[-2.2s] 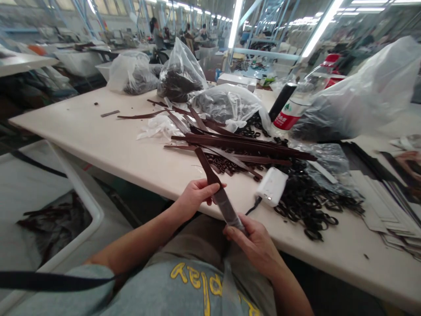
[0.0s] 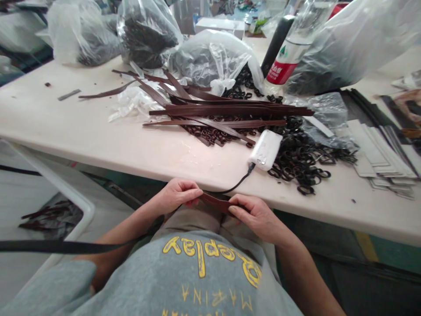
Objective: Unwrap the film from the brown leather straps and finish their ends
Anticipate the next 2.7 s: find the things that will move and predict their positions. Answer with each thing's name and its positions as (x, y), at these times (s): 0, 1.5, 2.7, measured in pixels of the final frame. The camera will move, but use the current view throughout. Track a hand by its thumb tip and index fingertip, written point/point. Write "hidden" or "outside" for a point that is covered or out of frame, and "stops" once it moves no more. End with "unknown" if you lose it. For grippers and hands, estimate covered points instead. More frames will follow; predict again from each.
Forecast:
brown leather strap with film wrap: (218, 203) (211, 206) (221, 203)
left hand: (204, 193)/(197, 200) (194, 196)/(188, 204) (219, 199)/(214, 209)
right hand: (229, 208)/(227, 213) (221, 216)/(219, 222) (222, 206)/(214, 203)

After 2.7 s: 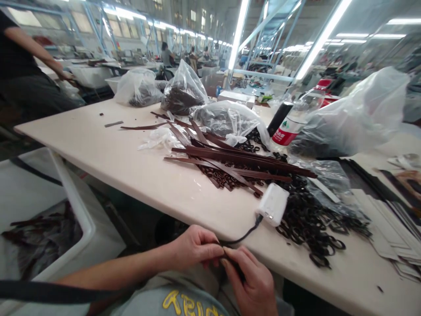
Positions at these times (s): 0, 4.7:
brown leather strap with film wrap: (227, 256) (233, 238)
left hand: (226, 251)/(218, 262) (236, 243)/(236, 234)
right hand: (227, 261)/(219, 254) (233, 247)/(227, 246)

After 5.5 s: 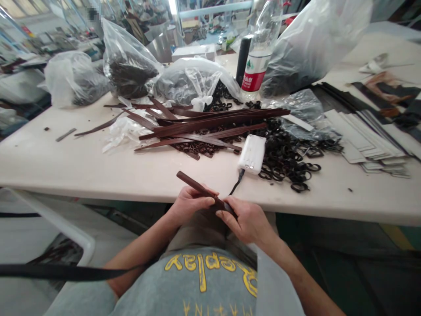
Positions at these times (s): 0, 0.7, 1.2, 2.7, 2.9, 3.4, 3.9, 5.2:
brown leather strap with film wrap: (216, 201) (321, 133) (327, 184) (246, 223) (244, 232) (240, 228) (223, 217) (219, 209)
left hand: (215, 202)/(215, 196) (248, 240)/(253, 196) (235, 197)/(236, 198) (230, 214)/(227, 216) (237, 227)/(235, 227) (217, 211)/(214, 216) (223, 217)/(217, 220) (216, 212)/(222, 209)
right hand: (218, 210)/(221, 212) (300, 163)/(265, 177) (343, 181)/(311, 155) (306, 250)/(315, 267) (270, 234)/(265, 228) (249, 238)/(263, 255) (226, 222)/(229, 233) (225, 214)/(221, 211)

